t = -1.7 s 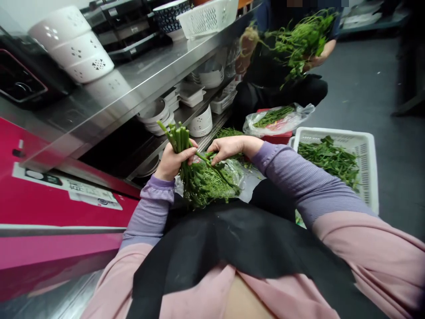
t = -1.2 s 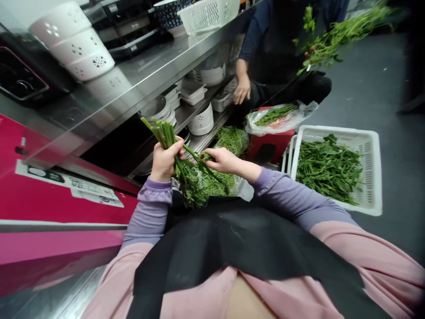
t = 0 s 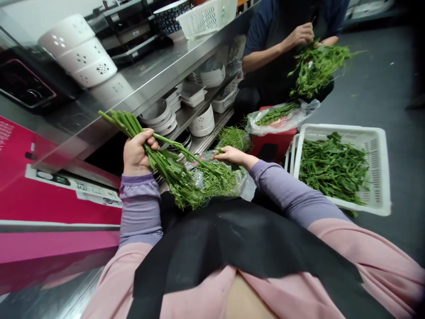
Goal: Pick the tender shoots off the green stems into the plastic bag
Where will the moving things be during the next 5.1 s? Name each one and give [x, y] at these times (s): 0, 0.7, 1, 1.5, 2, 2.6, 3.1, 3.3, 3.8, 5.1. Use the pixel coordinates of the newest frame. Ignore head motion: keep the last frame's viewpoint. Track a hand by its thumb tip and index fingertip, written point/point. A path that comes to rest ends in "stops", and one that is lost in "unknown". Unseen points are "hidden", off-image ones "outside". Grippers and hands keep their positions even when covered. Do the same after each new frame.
bunch of green leafy stems: [161, 159] [164, 160] [164, 160] [156, 154] [147, 154] [146, 154] [144, 154] [148, 155] [151, 155] [159, 160]
left hand: [154, 131]/[149, 133] [157, 130]/[150, 135] [157, 131]/[152, 135] [150, 129]/[146, 133] [133, 122]/[128, 128] [130, 130]/[126, 130] [132, 127]/[128, 128] [137, 129]/[135, 129] [145, 126]/[139, 131] [155, 134]/[152, 135]
right hand: [214, 159]/[213, 160] [217, 172]/[214, 175] [227, 168]/[224, 175] [225, 163]/[226, 163] [225, 162]/[227, 160] [217, 166]/[219, 168] [224, 150]/[223, 153] [216, 147]/[215, 150] [213, 160]/[214, 155] unknown

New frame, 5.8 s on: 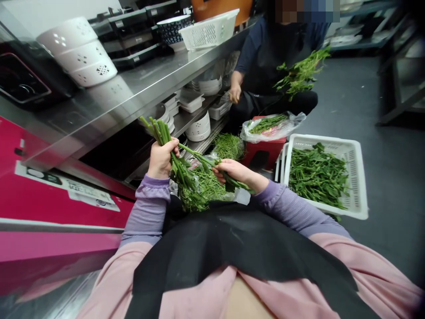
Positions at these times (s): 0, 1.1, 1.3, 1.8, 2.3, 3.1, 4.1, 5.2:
bunch of green leafy stems: [176, 161] [205, 169] [190, 163] [193, 162] [189, 166] [185, 160] [162, 150] [159, 147]
left hand: [180, 142]/[177, 144] [213, 154]/[211, 155] [199, 146]/[194, 146] [198, 142]/[192, 144] [195, 144]/[192, 145] [190, 137]/[187, 139] [158, 120]/[155, 127] [151, 120]/[152, 126]
right hand: [214, 167]/[218, 171] [216, 163]/[218, 166] [257, 165]/[256, 163] [255, 160]/[253, 157] [195, 167]/[192, 162] [195, 151]/[195, 153] [214, 166]/[211, 169] [218, 163]/[218, 160]

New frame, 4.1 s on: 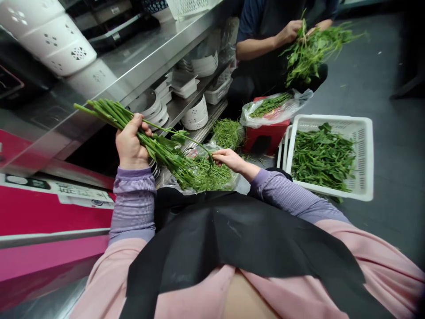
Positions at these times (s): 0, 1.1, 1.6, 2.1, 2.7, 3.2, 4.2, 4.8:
bunch of green leafy stems: [151, 145] [147, 143] [142, 138] [133, 138] [130, 138] [143, 140] [133, 138] [150, 146]
left hand: [142, 111]/[141, 120] [134, 112]/[135, 118] [111, 103]/[119, 108] [108, 106]/[115, 113] [91, 101]/[99, 110] [122, 106]/[124, 117] [108, 105]/[113, 113] [141, 116]/[140, 122]
right hand: [211, 158]/[208, 160] [215, 153]/[216, 151] [210, 164]/[205, 160] [215, 153]/[217, 157] [226, 162]/[221, 153] [216, 153]/[211, 153] [217, 157]/[216, 158] [215, 154]/[211, 153]

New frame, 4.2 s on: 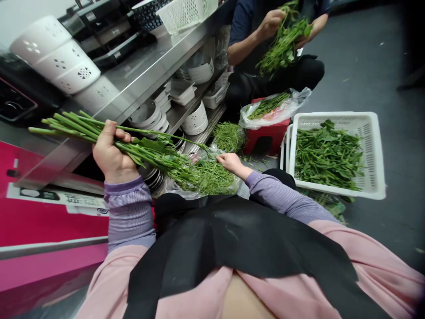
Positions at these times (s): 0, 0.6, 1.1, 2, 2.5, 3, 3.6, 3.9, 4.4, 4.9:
bunch of green leafy stems: [133, 149] [149, 156] [149, 160] [160, 161] [166, 164] [177, 168] [182, 168] [185, 174] [183, 164] [181, 165]
left hand: [109, 120]/[113, 128] [138, 128]/[138, 134] [137, 133]/[139, 137] [147, 132]/[148, 140] [157, 139]/[155, 145] [178, 143]/[178, 147] [186, 147]/[183, 148] [190, 151]/[185, 152] [184, 137]/[182, 145] [184, 143]/[183, 143]
right hand: [217, 161]/[216, 162] [214, 158]/[209, 158] [219, 156]/[215, 160] [202, 160]/[197, 163] [220, 148]/[224, 152] [196, 159]/[197, 164] [222, 145]/[221, 149] [227, 160]/[222, 156] [208, 162]/[208, 157] [210, 159]/[212, 161]

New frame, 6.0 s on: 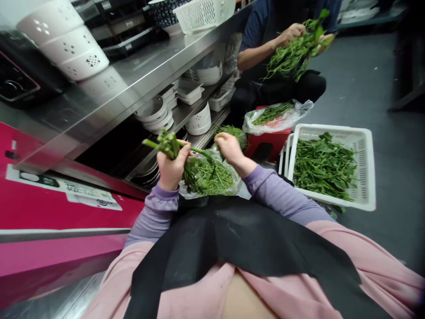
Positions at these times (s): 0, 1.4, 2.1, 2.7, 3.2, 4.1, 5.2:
bunch of green leafy stems: [179, 158] [146, 152] [133, 150] [147, 150] [155, 153] [168, 159] [194, 167]
left hand: [189, 144]/[187, 144] [128, 117]/[127, 125] [117, 119]/[117, 127] [128, 122]/[130, 125] [136, 113]/[136, 125] [163, 129]/[163, 134] [202, 145]/[198, 147]
right hand: [219, 140]/[214, 141] [219, 158]/[217, 155] [219, 170]/[218, 172] [207, 148]/[210, 148] [207, 150]/[207, 147] [226, 141]/[227, 141] [207, 149]/[209, 152]

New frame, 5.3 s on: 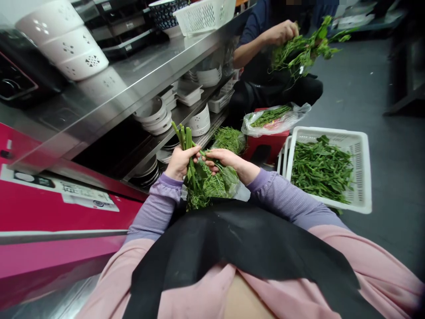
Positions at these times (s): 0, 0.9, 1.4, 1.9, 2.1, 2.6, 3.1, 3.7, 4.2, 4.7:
bunch of green leafy stems: [193, 168] [188, 167] [186, 165] [190, 165] [190, 164] [163, 156] [170, 157] [166, 157] [159, 157] [178, 163]
left hand: [204, 147]/[199, 150] [194, 143]/[192, 146] [194, 145]/[187, 147] [194, 143]/[195, 144] [196, 141]/[196, 143] [154, 124]/[155, 132] [162, 125]/[162, 130] [157, 130]/[156, 135] [147, 124]/[149, 130] [176, 133]/[177, 137]
right hand: [203, 156]/[204, 159] [208, 162]/[212, 161] [208, 160]/[213, 164] [207, 159]/[208, 160] [201, 163]/[203, 165] [233, 149]/[232, 152] [195, 172]/[197, 171] [215, 163]/[220, 170] [220, 154]/[221, 148] [206, 158]/[207, 161]

